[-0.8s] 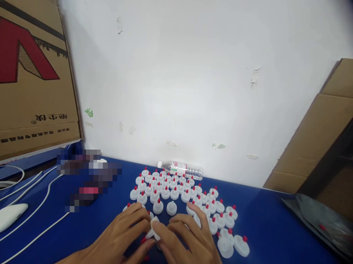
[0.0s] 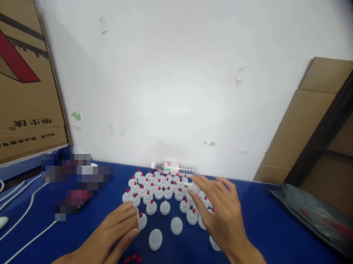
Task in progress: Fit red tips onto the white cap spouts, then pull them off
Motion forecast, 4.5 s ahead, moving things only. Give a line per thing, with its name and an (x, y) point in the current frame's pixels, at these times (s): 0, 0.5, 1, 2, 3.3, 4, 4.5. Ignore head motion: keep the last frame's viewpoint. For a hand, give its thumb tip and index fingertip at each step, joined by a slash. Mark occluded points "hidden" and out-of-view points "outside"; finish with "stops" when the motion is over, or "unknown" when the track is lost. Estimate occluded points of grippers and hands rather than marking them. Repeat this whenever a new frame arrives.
white spouted cap: (194, 188) (178, 207) (174, 210) (172, 212) stops
white spouted cap: hidden hidden hidden (145, 249) (194, 201) (182, 210) (182, 210)
white spouted cap: (192, 217) (192, 217) (192, 217) (192, 217) (192, 217) (191, 217) (184, 199)
left hand: (133, 235)/(144, 227) (137, 244)/(147, 250) (141, 246)/(145, 252) (139, 245)/(140, 244) (133, 251)/(151, 253) (134, 248)/(154, 251) outside
right hand: (193, 192)/(187, 182) (179, 201)/(176, 205) (181, 201)/(178, 205) (148, 246)/(148, 256) (190, 197)/(187, 203) (192, 222)/(194, 217) (185, 204)/(182, 193)

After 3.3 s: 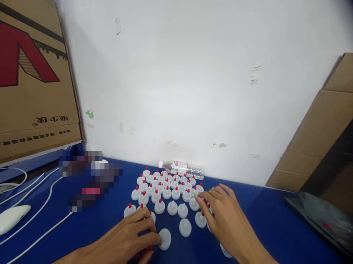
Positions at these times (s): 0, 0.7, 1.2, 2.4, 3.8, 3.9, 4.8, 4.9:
white spouted cap: (203, 203) (190, 210) stops
white spouted cap: (201, 219) (201, 219) (196, 201) hidden (199, 227) (200, 224) stops
white spouted cap: (152, 217) (152, 217) (152, 217) (152, 217) (152, 217) (151, 219) (165, 240) (165, 240)
left hand: (143, 248)/(161, 251) (144, 245)/(164, 250) (153, 262)/(158, 263) unknown
right hand: (199, 198)/(196, 204) (200, 223)/(202, 219) (195, 205)/(191, 194) unknown

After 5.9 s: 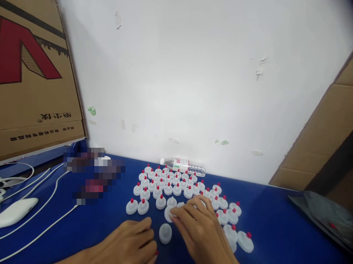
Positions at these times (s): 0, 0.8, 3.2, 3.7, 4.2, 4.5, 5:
white spouted cap: (170, 213) (173, 221) stops
white spouted cap: (161, 202) (161, 202) (161, 202) (161, 202) (161, 202) (161, 202) (158, 215)
left hand: (155, 248)/(155, 260) (150, 213)/(153, 225) unknown
right hand: (178, 213)/(171, 216) (211, 197)/(202, 193) (208, 189)/(202, 183) (205, 198)/(203, 205) (205, 194)/(203, 200) (201, 196)/(196, 200) (176, 219)/(170, 202)

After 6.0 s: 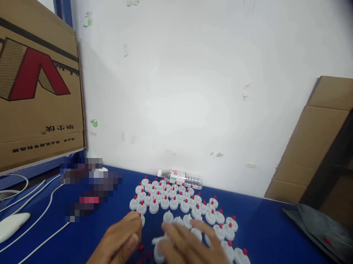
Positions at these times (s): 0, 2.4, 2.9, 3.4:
white spouted cap: hidden (180, 224) (199, 223) (198, 239)

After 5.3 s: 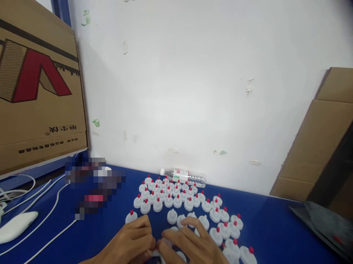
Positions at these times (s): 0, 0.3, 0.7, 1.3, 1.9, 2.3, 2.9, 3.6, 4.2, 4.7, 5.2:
white spouted cap: (163, 248) (202, 205) (193, 220) hidden hidden hidden hidden hidden hidden hidden hidden
white spouted cap: (131, 218) (131, 218) (131, 218) (133, 218) (141, 221) (162, 236) (164, 256) (201, 204) (179, 235) (147, 223) (140, 222)
left hand: (147, 243)/(147, 263) (153, 235)/(155, 246) (153, 242)/(166, 240) (137, 205)/(134, 210) (142, 211)/(139, 221) (155, 244)/(159, 241) (159, 256)/outside (153, 227)/(160, 236) (155, 247)/(164, 225) (147, 211)/(138, 226) (144, 205)/(147, 193)
right hand: (174, 245)/(166, 242) (207, 210)/(197, 202) (197, 216)/(187, 213) (203, 215)/(204, 224) (209, 238)/(210, 245) (179, 244)/(177, 214) (169, 249)/(163, 240) (205, 206)/(198, 193) (175, 239)/(178, 235) (188, 225)/(183, 225) (188, 227)/(181, 228)

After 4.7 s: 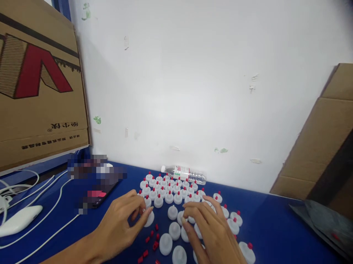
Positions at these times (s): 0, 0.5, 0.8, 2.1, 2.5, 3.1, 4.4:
white spouted cap: (148, 218) (141, 216) (140, 213) (140, 213) (140, 213) (140, 213) hidden
white spouted cap: (147, 201) (147, 201) (149, 205) (169, 254) (200, 213) (207, 202) (205, 195)
left hand: (148, 206)/(140, 221) (145, 201)/(148, 189) (148, 204)/(149, 203) (157, 241)/(162, 244) (145, 230)/(152, 224) (157, 232)/(167, 236) (151, 227)/(168, 222)
right hand: (188, 220)/(183, 221) (188, 222)/(182, 223) (184, 226)/(176, 228) (162, 263)/(165, 243) (194, 212)/(189, 204) (204, 195)/(202, 199) (206, 197)/(202, 193)

